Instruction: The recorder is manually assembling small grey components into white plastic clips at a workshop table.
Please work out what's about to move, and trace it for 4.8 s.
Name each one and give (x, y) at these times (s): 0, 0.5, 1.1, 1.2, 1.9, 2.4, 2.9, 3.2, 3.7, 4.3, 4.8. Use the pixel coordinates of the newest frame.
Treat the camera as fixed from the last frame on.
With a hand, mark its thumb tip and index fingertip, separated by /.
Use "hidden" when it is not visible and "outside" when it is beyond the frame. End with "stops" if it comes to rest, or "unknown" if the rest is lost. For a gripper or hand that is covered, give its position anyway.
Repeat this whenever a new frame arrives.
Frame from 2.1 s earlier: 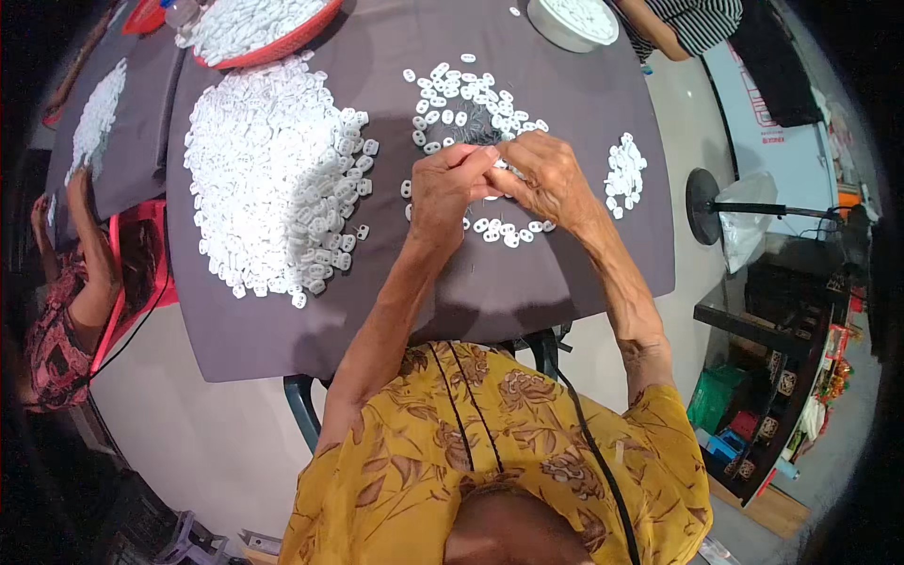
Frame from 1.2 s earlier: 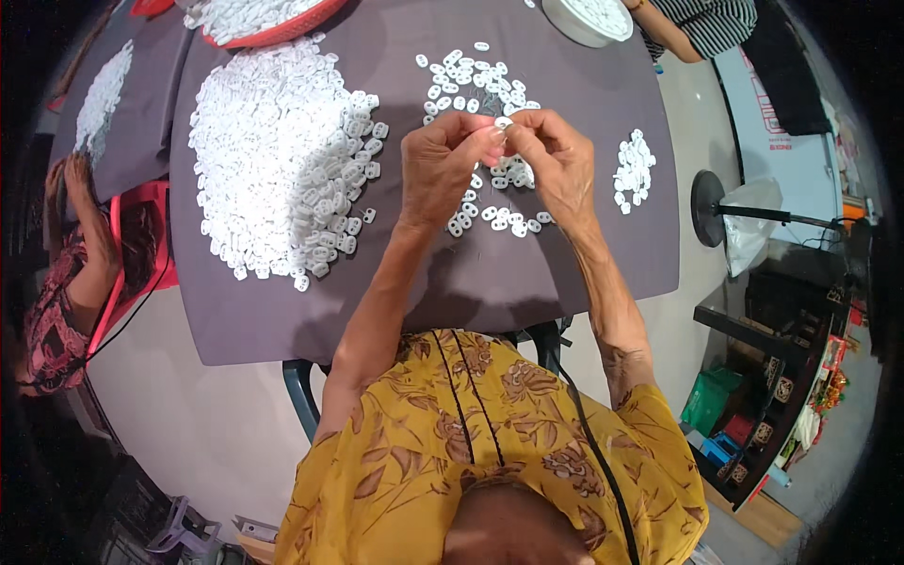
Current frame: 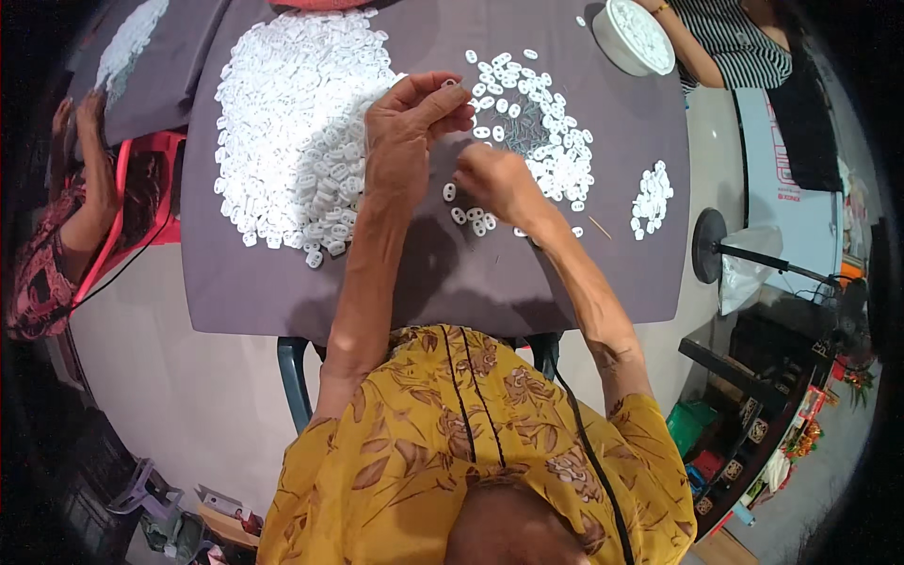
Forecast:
white oval plastic clip: (512, 144) (568, 128) (563, 136) (573, 135) (577, 127) (570, 131) (567, 140) (573, 150) (575, 150) (573, 142) (579, 133)
small white insert with grey pin: (451, 85) (528, 129) (533, 130) (536, 132) (548, 135) (550, 135) (551, 139) (555, 143) (557, 142) (557, 142) (546, 132)
left hand: (453, 89)/(455, 78) (533, 132)/(536, 128) (539, 133)/(540, 130) (543, 135)/(544, 130) (554, 140)/(556, 134) (556, 141)/(556, 134) (549, 138)/(553, 137) (551, 146)/(557, 146) (555, 147)/(558, 146) (555, 147)/(559, 146) (543, 134)/(547, 137)
right hand: (465, 172)/(464, 165) (570, 133)/(565, 116) (564, 144)/(562, 133) (578, 140)/(574, 127) (584, 136)/(585, 119) (578, 141)/(579, 123) (579, 148)/(573, 131) (580, 154)/(570, 134) (582, 163)/(576, 138) (569, 152)/(567, 140) (576, 146)/(575, 127)

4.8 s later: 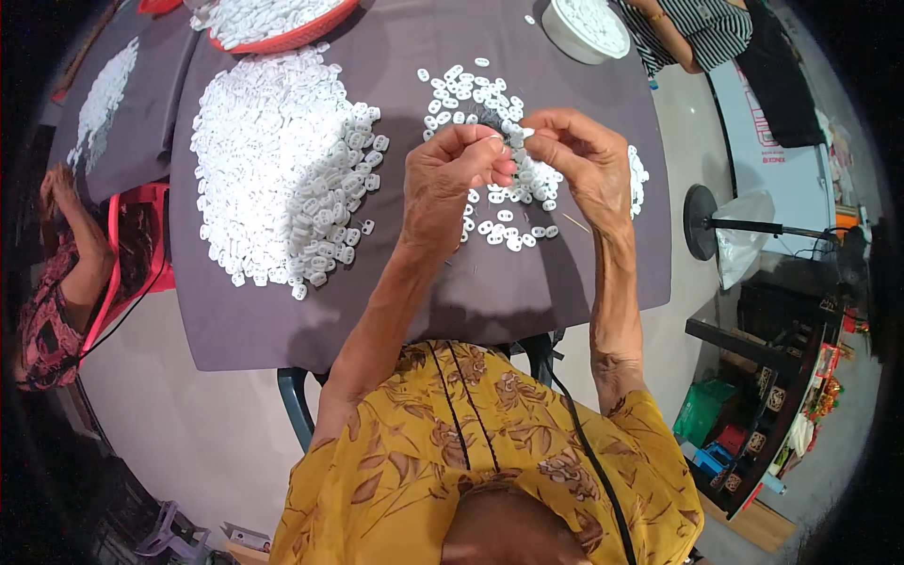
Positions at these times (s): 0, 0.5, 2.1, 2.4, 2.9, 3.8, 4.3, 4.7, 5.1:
white oval plastic clip: (525, 133) (519, 138) (513, 140) (509, 139) (501, 146) (500, 149) (505, 157) stops
right hand: (531, 146)/(527, 127) (533, 149)/(526, 132) (523, 148)/(516, 132) (520, 149)/(514, 138) (497, 164)/(507, 128) (494, 167)/(501, 133) (497, 169)/(509, 147) (497, 167)/(512, 158) (493, 169)/(509, 158)

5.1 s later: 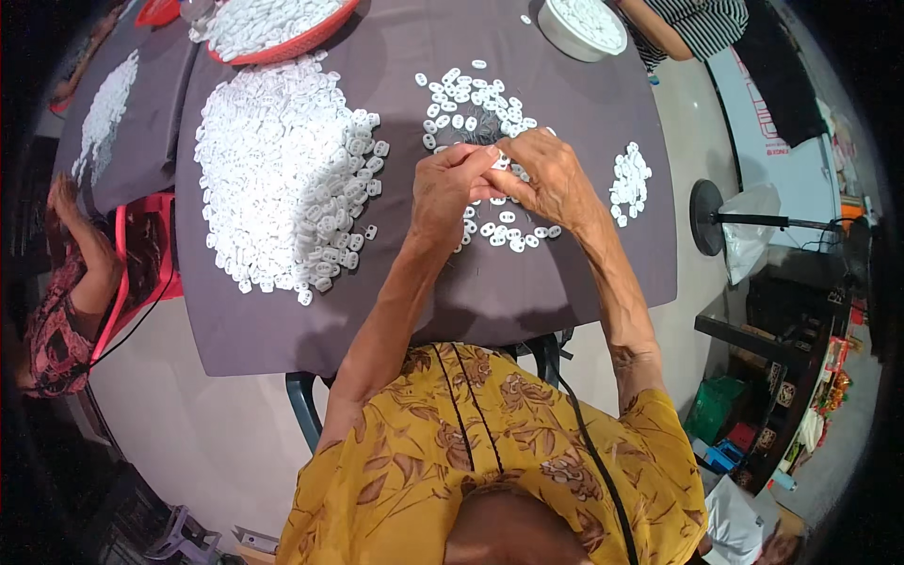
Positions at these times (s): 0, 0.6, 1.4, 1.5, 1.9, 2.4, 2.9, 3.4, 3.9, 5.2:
white oval plastic clip: (501, 162) (506, 166) (496, 142) (496, 142) (535, 139) (497, 210) hidden hidden hidden hidden
small white insert with grey pin: hidden hidden hidden hidden (493, 151) (460, 143) (485, 160) (517, 167) (407, 122) (462, 139)
left hand: (492, 149)/(499, 159) (498, 152)/(505, 165) (488, 146)/(495, 149) (488, 148)/(494, 152) (487, 149)/(491, 152) (449, 135)/(453, 134) (477, 151)/(482, 154) (517, 173)/(522, 172) (405, 125)/(407, 122) (464, 143)/(466, 138)
right hand: (492, 171)/(508, 160) (498, 178)/(507, 161) (507, 151)/(507, 151) (507, 152)/(507, 152) (540, 140)/(534, 145) (507, 208)/(512, 210) (518, 167)/(513, 161) (528, 164)/(527, 166) (494, 162)/(489, 156) (491, 157)/(486, 140)

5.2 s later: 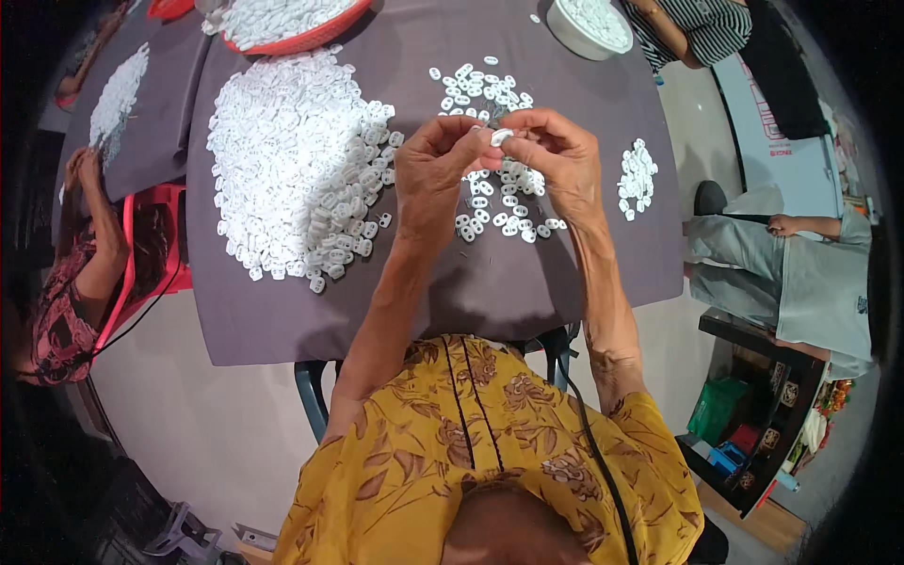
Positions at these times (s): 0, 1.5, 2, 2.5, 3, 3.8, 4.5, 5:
white oval plastic clip: (501, 137) (517, 129) (520, 124) (515, 129) (511, 135) (504, 145) (508, 152) (508, 157)
small white insert with grey pin: (480, 129) (487, 131) (503, 137) (502, 140) (504, 138) hidden hidden hidden
left hand: (483, 132)/(483, 128) (491, 135)/(492, 132) (511, 142)/(513, 141) (508, 143)/(509, 140) (507, 146)/(508, 137) (499, 138)/(504, 143) (500, 141)/(507, 152) (500, 145)/(507, 155)
right hand: (508, 146)/(503, 130) (524, 139)/(522, 124) (532, 129)/(525, 115) (527, 133)/(519, 121) (526, 138)/(517, 128) (500, 159)/(509, 130) (500, 164)/(510, 149) (500, 167)/(518, 158)

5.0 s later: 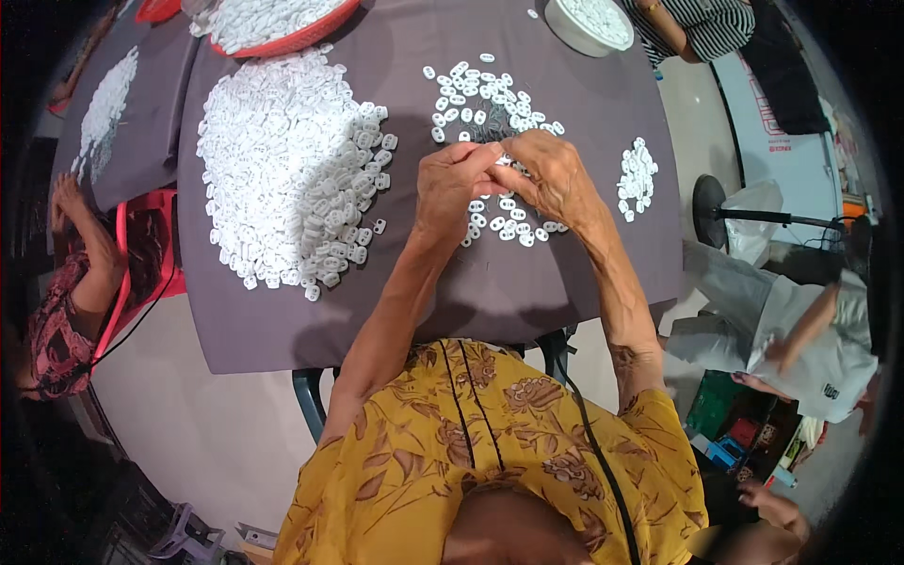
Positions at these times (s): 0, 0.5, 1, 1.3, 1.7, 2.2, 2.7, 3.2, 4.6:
white oval plastic clip: (504, 160) (508, 163) (403, 118) hidden hidden hidden hidden hidden hidden
small white plastic insert: hidden hidden hidden hidden hidden (440, 178) (436, 181) (459, 184) (497, 171)
thin grey metal pin: hidden hidden hidden hidden hidden hidden (468, 188) (489, 175) (503, 166)
left hand: (497, 147)/(503, 158) (498, 150)/(505, 161) (391, 119)/(396, 118) (297, 147)/(294, 138) (346, 157)/(337, 146) (436, 183)/(434, 178) (430, 183)/(433, 183) (455, 189)/(453, 189) (492, 178)/(492, 182)
right hand: (496, 170)/(515, 161) (500, 172)/(517, 166) (501, 174)/(505, 154) (466, 198)/(456, 186) (448, 211)/(443, 202) (475, 181)/(471, 175) (480, 197)/(478, 194) (495, 179)/(493, 175) (511, 164)/(510, 172)

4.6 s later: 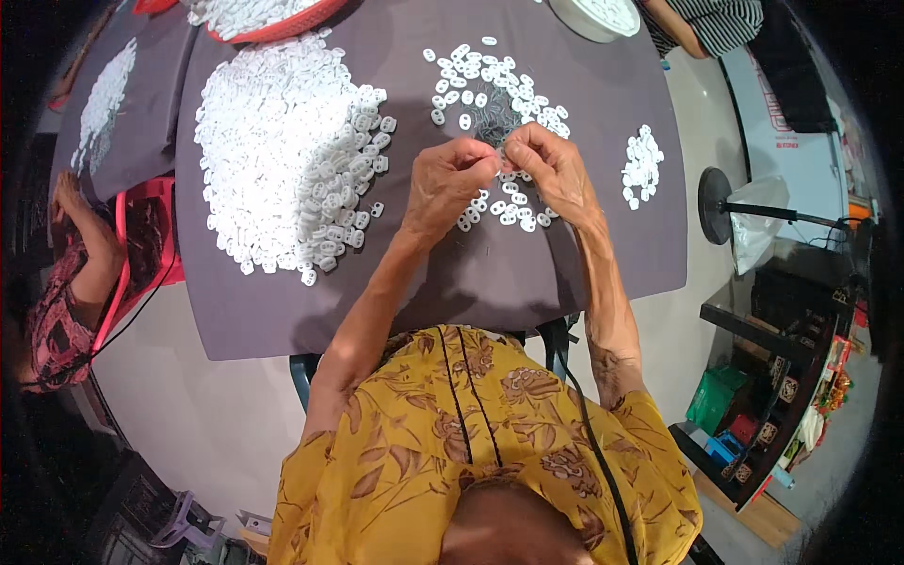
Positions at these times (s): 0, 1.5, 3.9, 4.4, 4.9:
right hand: (512, 147)/(511, 157) (504, 156)/(503, 157) (805, 302)/(815, 287) (806, 313)/(817, 302) (812, 291)/(820, 282)

